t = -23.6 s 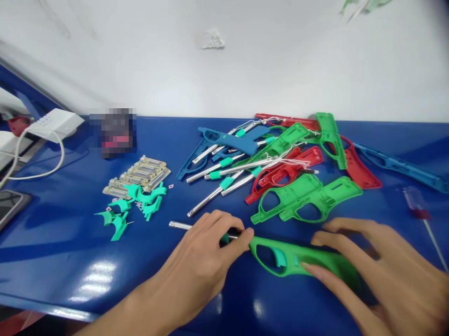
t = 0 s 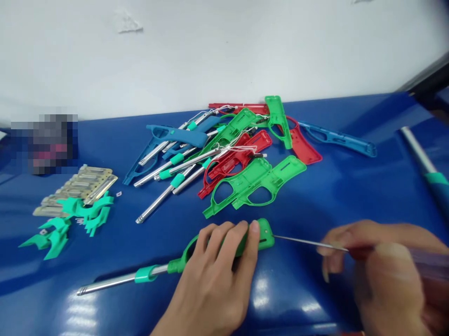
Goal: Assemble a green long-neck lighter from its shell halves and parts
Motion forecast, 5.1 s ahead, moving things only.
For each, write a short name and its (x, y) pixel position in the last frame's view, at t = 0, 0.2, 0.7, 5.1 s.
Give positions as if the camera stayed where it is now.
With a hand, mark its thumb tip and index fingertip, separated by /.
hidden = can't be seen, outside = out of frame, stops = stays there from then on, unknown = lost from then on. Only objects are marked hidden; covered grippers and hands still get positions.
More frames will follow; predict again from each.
red-handled screwdriver: (353, 251) (346, 246) (342, 247) hidden
right hand: (365, 244)/(342, 248) (358, 238)/(337, 243) (357, 231)/(334, 245) unknown

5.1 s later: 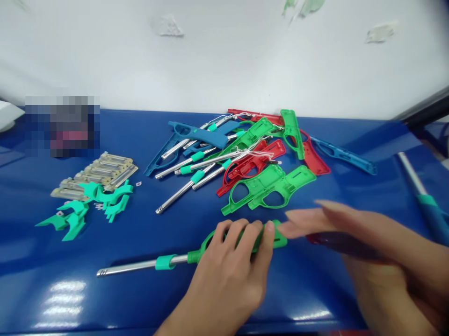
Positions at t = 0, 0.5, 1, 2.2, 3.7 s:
green long-neck lighter: (201, 255) (200, 254) (200, 256) (200, 255) (188, 256)
red-handled screwdriver: hidden hidden (326, 239) (323, 239) (348, 215)
left hand: (258, 253)/(275, 228) (260, 252)/(275, 227) (256, 252)/(278, 233) (256, 249)/(274, 228) (254, 263)/(266, 227)

